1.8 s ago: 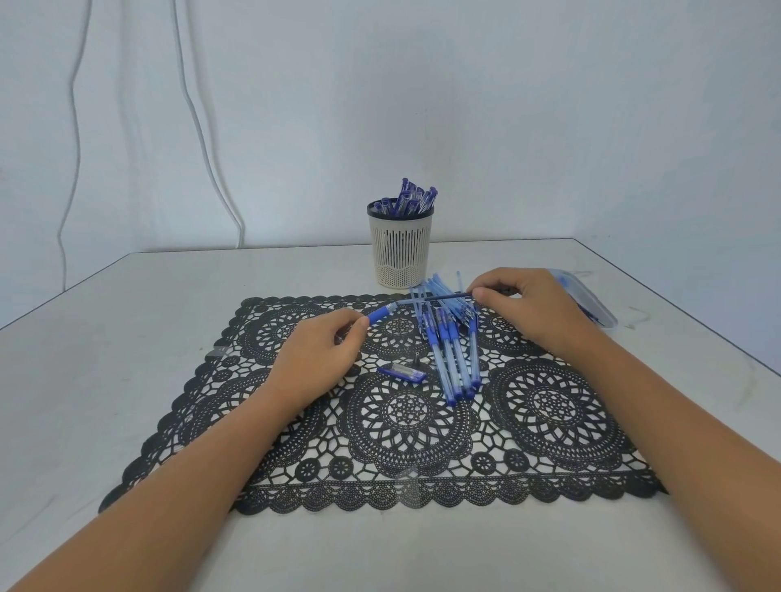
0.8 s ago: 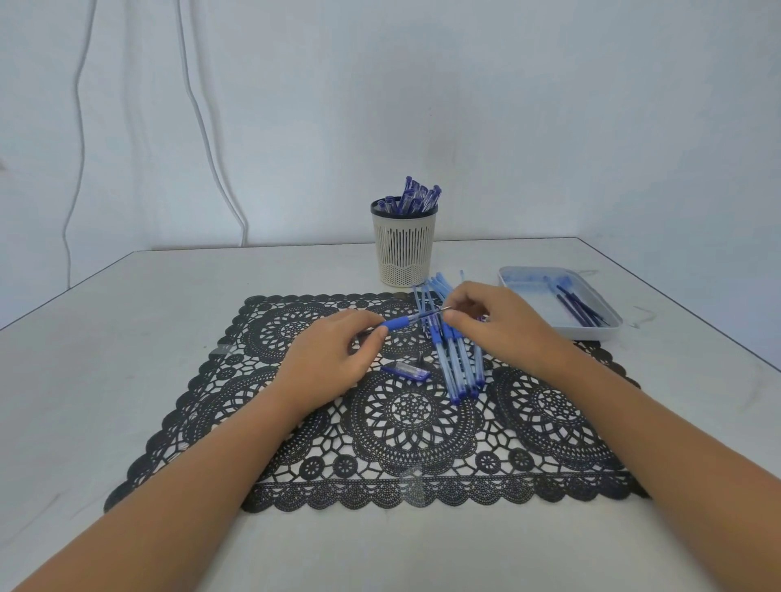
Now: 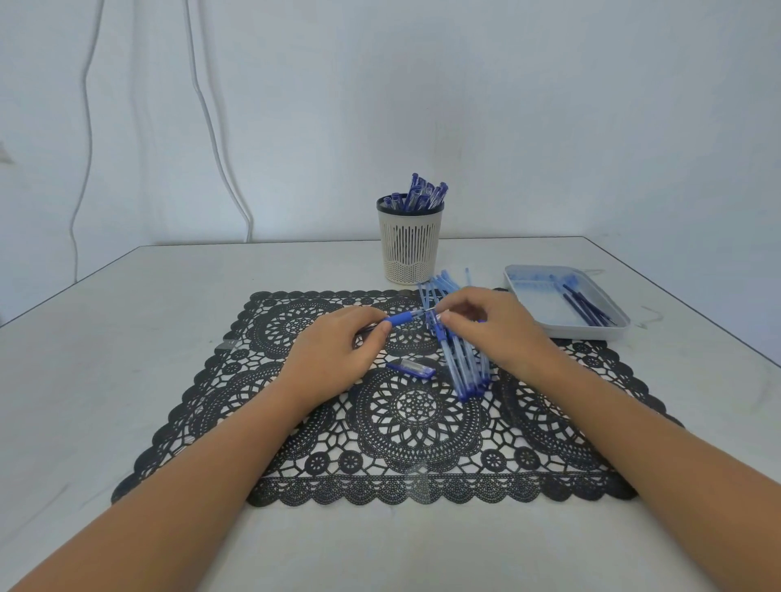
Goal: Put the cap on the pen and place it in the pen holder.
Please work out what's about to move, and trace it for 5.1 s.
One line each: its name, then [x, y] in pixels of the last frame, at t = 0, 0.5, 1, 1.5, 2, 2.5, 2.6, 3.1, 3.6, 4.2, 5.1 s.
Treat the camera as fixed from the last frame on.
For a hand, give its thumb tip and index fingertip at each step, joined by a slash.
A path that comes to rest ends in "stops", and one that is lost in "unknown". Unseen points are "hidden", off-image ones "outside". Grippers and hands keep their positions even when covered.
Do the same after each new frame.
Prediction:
clear pen with blue grip: [387, 321] [394, 326] [397, 328] [397, 330] [397, 331] [381, 316] [383, 317] [385, 320] [392, 325] [395, 327] [375, 128]
clear and blue pen cap: [411, 367] [411, 367] [411, 367] [411, 367] [411, 367] [411, 367] [409, 368] [448, 308] [434, 316] [427, 319] [362, 87]
small silver pen tip: [436, 315] [428, 319] [431, 323] [430, 324] [430, 326] [413, 304] [416, 305] [421, 310] hidden hidden hidden
left hand: [387, 322]/[392, 319] [394, 327]/[397, 322] [398, 329]/[401, 323] [398, 331]/[401, 326] [399, 333]/[400, 326] [383, 318]/[384, 311] [382, 321]/[384, 312] [386, 323]/[390, 312] [395, 327]/[397, 318] [402, 329]/[407, 317] [369, 112]/[368, 114]
right hand: [439, 312]/[429, 309] [430, 313]/[422, 312] [430, 308]/[432, 332] [427, 312]/[432, 333] [431, 316]/[430, 327] [409, 349]/[417, 352] [401, 374]/[406, 364] [443, 308]/[436, 303] [430, 318]/[418, 308] [424, 320]/[413, 310] [456, 314]/[454, 295]

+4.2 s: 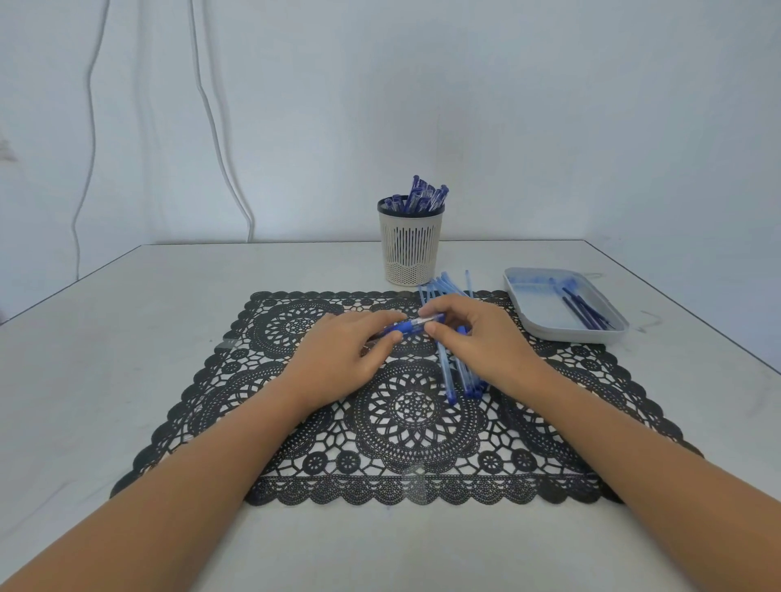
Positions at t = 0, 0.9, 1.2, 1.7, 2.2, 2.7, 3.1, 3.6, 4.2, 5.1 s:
clear pen with blue grip: [394, 328] [377, 130] [405, 174] [409, 203] hidden hidden hidden hidden hidden hidden
clear and blue pen cap: [426, 321] [364, 90] [404, 153] [407, 187] hidden hidden hidden hidden hidden hidden
clear pen with blue grip: [444, 363] [444, 363] [444, 363] [444, 363] [446, 355] [411, 315] [396, 324] [402, 336] [372, 310] [397, 326]
clear and blue pen cap: hidden [436, 318] [436, 318] [436, 318] [439, 316] [440, 288] [437, 315] [434, 322] [431, 330] [422, 364]
small silver pen tip: hidden hidden hidden hidden hidden hidden hidden hidden [409, 294] [433, 321]
left hand: [401, 330]/[407, 319] [371, 114]/[370, 116] [400, 167]/[407, 143] [397, 199]/[402, 195] [457, 341]/[434, 351] [413, 315]/[403, 325] [393, 320]/[392, 326] [399, 337]/[400, 335] [370, 310]/[370, 304] [395, 327]/[398, 321]
right hand: [423, 322]/[412, 312] [455, 316]/[454, 296] [455, 316]/[453, 296] [463, 315]/[452, 301] [471, 313]/[459, 305] [461, 307]/[454, 282] [439, 338]/[436, 305] [419, 344]/[430, 347] [426, 335]/[410, 316] [424, 310]/[434, 329]

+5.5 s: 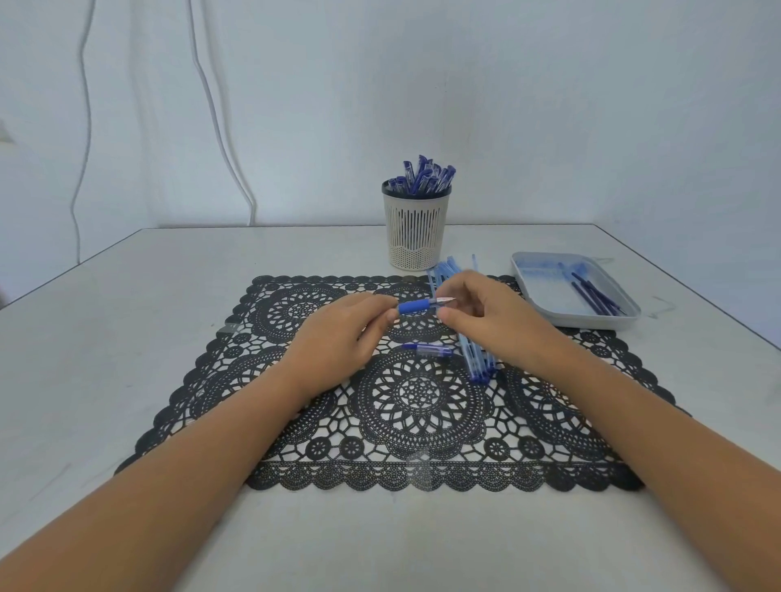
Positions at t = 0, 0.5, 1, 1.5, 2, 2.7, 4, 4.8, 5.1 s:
clear pen with blue grip: [399, 309] [399, 309] [393, 305] [388, 302] [395, 308] [378, 301] stops
small silver pen tip: [444, 300] [441, 302] [447, 293] [429, 333] hidden hidden hidden hidden hidden
pale empty ink refill: hidden hidden hidden [426, 289] [433, 301] [479, 270] hidden hidden hidden
dark blue ink refill: hidden hidden hidden hidden hidden hidden hidden [548, 283] [534, 265]
left hand: [397, 310]/[400, 304] [396, 311]/[400, 306] [389, 307]/[393, 302] [384, 302]/[388, 298] [391, 309]/[396, 305] [376, 300]/[378, 298] stops
right hand: [434, 303]/[432, 302] [440, 284]/[440, 313] [447, 288]/[443, 288] [431, 329]/[411, 323] [434, 291]/[428, 297] [507, 267]/[502, 267] [580, 303]/[581, 306] [561, 302]/[546, 303] [551, 272]/[537, 257]

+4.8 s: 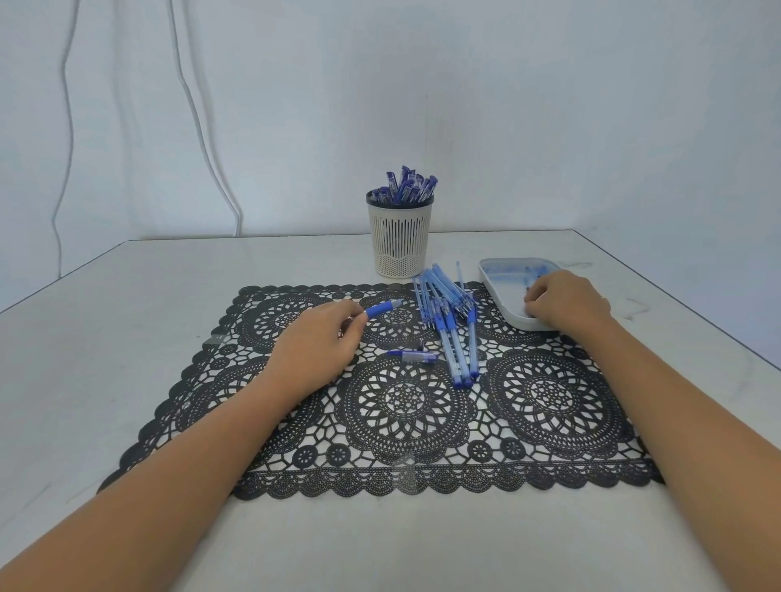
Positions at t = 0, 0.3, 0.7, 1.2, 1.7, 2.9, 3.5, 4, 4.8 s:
clear pen with blue grip: [366, 312] [366, 313] [366, 311] [366, 310] [371, 315] [373, 309] [374, 311] [381, 316] [385, 319]
dark blue ink refill: [528, 288] [515, 271] [459, 294] [455, 296] [449, 301] [378, 308] hidden hidden hidden
left hand: [365, 311]/[367, 309] [364, 311]/[366, 309] [365, 309]/[369, 308] [365, 308]/[369, 307] [368, 314]/[371, 309] [369, 313]/[374, 307] [372, 314]/[375, 308] [377, 320]/[381, 312] [383, 323]/[387, 316]
right hand: [542, 307]/[528, 307] [530, 278]/[518, 263] [478, 291]/[459, 291] [474, 292]/[455, 293] [475, 295]/[454, 295] [418, 340]/[403, 338] [430, 297]/[423, 294] [424, 303]/[415, 297] [420, 311]/[423, 314]

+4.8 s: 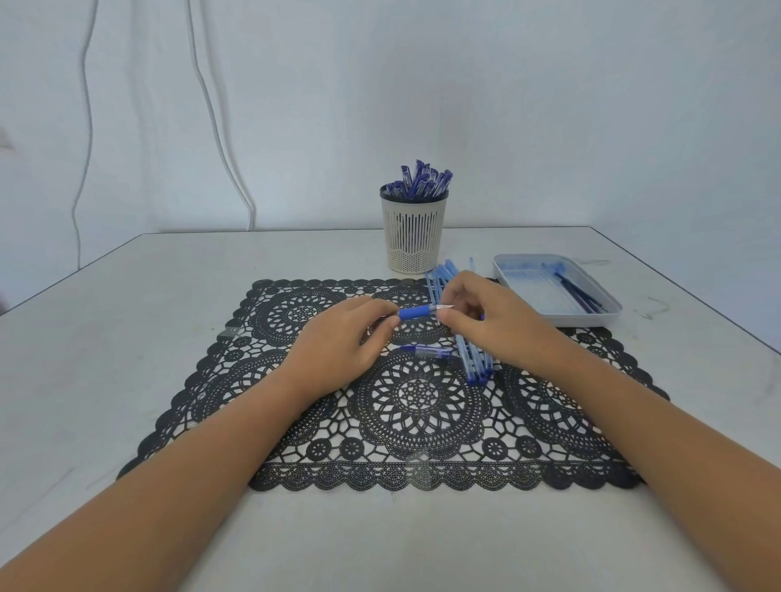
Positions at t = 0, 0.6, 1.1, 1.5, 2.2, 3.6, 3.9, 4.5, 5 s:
clear pen with blue grip: [399, 314] [400, 316] [391, 309] [392, 310] [398, 316] [356, 246] [364, 113] [398, 189] [393, 194]
clear and blue pen cap: [426, 350] [426, 350] [422, 348] [461, 287] [447, 308] [374, 218] [351, 64] [394, 168] [389, 179]
left hand: [397, 318]/[400, 311] [397, 315]/[398, 316] [387, 312]/[388, 306] [389, 315]/[393, 308] [405, 322]/[400, 313] [364, 234]/[365, 222] [357, 95]/[353, 90] [391, 164]/[395, 161] [421, 240]/[421, 240]
right hand: [434, 306]/[438, 310] [434, 300]/[440, 323] [423, 351]/[426, 345] [459, 287]/[448, 285] [441, 303]/[429, 306] [457, 313]/[456, 288] [457, 308]/[453, 288] [459, 308]/[448, 288] [468, 303]/[455, 293]

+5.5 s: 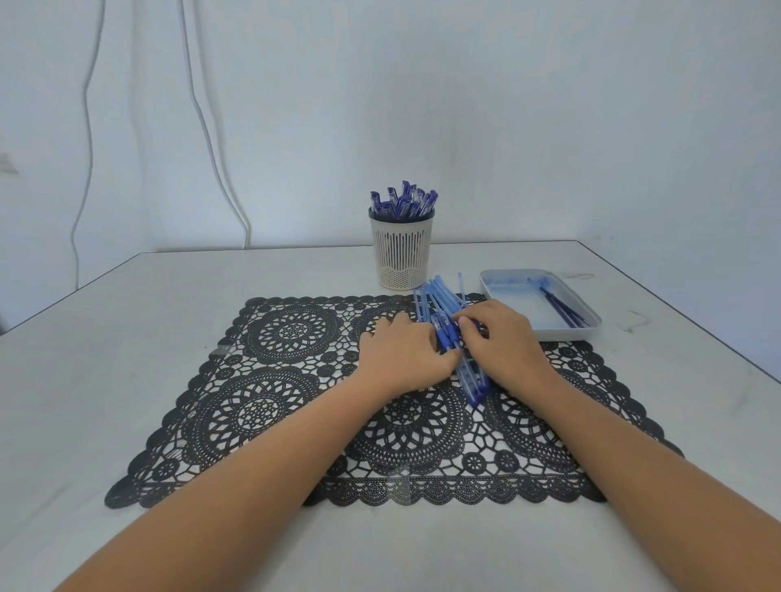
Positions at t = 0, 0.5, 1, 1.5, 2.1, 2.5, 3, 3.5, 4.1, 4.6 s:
clear pen with blue grip: [459, 364] [452, 368] [425, 367] [395, 336] [394, 340] [365, 317] [374, 322] [381, 328] stops
clear and blue pen cap: [439, 328] [435, 331] [428, 331] [432, 331] [438, 325] [442, 320] [411, 360] stops
left hand: [460, 348]/[431, 355] [460, 357]/[432, 353] [438, 360]/[415, 357] [392, 334]/[390, 332] [384, 342]/[385, 339] [361, 322]/[362, 318] [371, 325]/[372, 323] [372, 328]/[378, 325] stops
right hand: [462, 314]/[450, 310] [464, 313]/[451, 311] [462, 315]/[450, 313] [422, 345]/[417, 315] [408, 343]/[415, 346] [443, 319]/[430, 309] [422, 303]/[425, 328] [415, 321]/[414, 317] [420, 321]/[418, 332] [415, 317]/[415, 321]

